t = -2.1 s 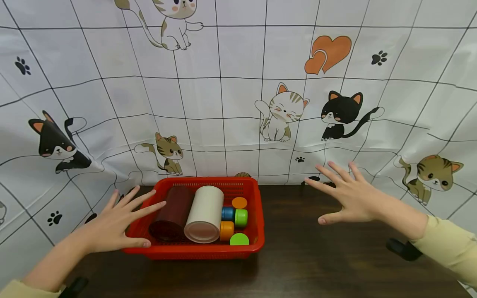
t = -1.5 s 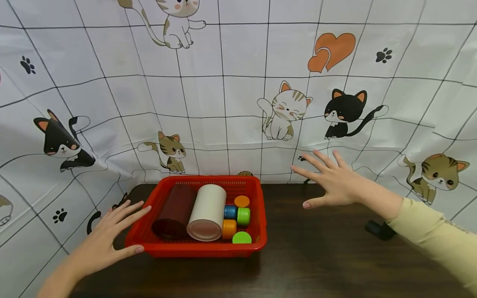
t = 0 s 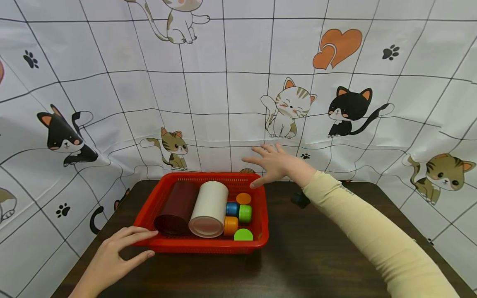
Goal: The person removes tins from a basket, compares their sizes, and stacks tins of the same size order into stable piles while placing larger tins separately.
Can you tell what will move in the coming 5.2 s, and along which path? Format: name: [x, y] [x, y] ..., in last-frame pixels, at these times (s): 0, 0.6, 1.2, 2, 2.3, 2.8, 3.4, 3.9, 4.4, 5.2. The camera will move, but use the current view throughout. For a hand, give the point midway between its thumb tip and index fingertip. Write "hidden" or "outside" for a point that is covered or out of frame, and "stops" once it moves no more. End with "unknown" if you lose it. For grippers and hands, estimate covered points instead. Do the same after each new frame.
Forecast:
small orange tin: [244, 199] [244, 199] [244, 199] [244, 199] [244, 199] [243, 199] [242, 200] [240, 195] [240, 187] [250, 180]
right hand: [244, 171] [238, 177] [232, 183] [236, 193] [238, 195] [238, 199] [236, 202] [235, 195] [235, 188] [245, 182]

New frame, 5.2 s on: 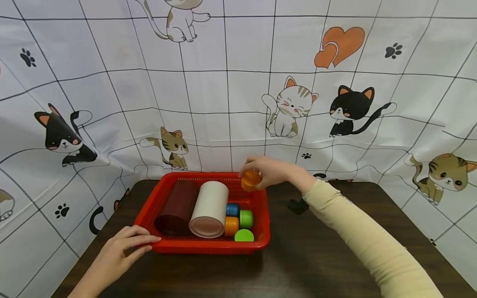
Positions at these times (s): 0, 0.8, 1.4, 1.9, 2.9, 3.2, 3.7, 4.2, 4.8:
small orange tin: [251, 180] [274, 183] [285, 186] [287, 193] [287, 211] [287, 213] stops
right hand: [245, 182] [271, 184] [280, 188] [283, 194] [283, 211] [284, 213] stops

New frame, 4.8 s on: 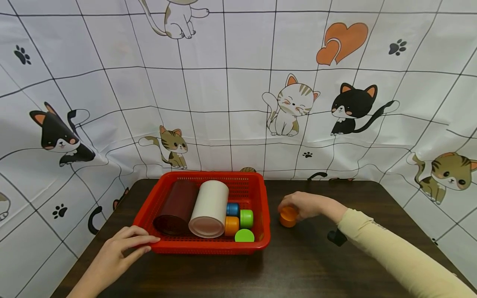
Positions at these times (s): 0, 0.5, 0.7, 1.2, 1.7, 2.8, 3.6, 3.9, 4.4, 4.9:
small blue tin: [233, 209] [233, 209] [233, 209] [233, 209] [233, 209] [233, 209] [232, 204] [233, 205] [235, 205] [236, 197]
right hand: [284, 215] [279, 203] [274, 193] [249, 183] [231, 190] [230, 204] [230, 200] [231, 201] [233, 203] [234, 196]

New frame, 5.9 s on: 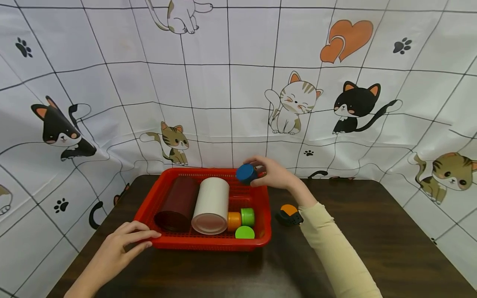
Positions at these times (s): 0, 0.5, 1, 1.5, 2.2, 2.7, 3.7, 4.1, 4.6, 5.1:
small blue tin: [247, 174] [271, 171] [286, 182] [291, 196] [291, 205] stops
right hand: [244, 173] [268, 169] [282, 182] [288, 195] [288, 205] [288, 206] [288, 206] [287, 204] [287, 204] [285, 198]

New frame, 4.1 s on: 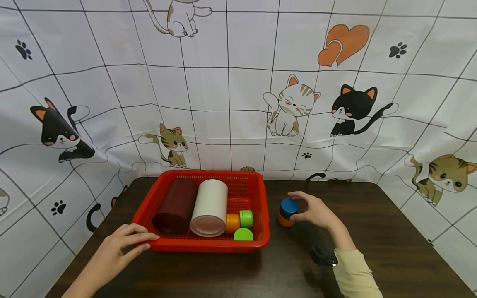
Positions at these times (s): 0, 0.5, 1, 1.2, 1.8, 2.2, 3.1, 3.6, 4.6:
right hand: [286, 206] [286, 205] [283, 200] [278, 192] [250, 176] [237, 179] [230, 200] [232, 211] [239, 220]

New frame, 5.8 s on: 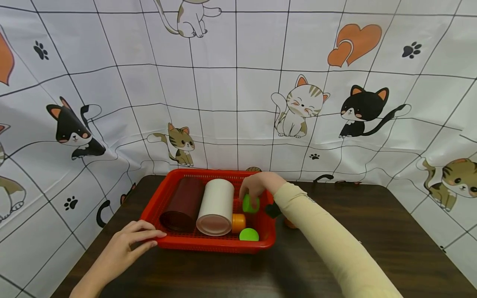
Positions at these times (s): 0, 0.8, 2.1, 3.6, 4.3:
small green tin: [251, 204] [250, 192] [282, 188] [297, 201] [298, 202]
right hand: [244, 203] [244, 191] [277, 188] [293, 199] [294, 201]

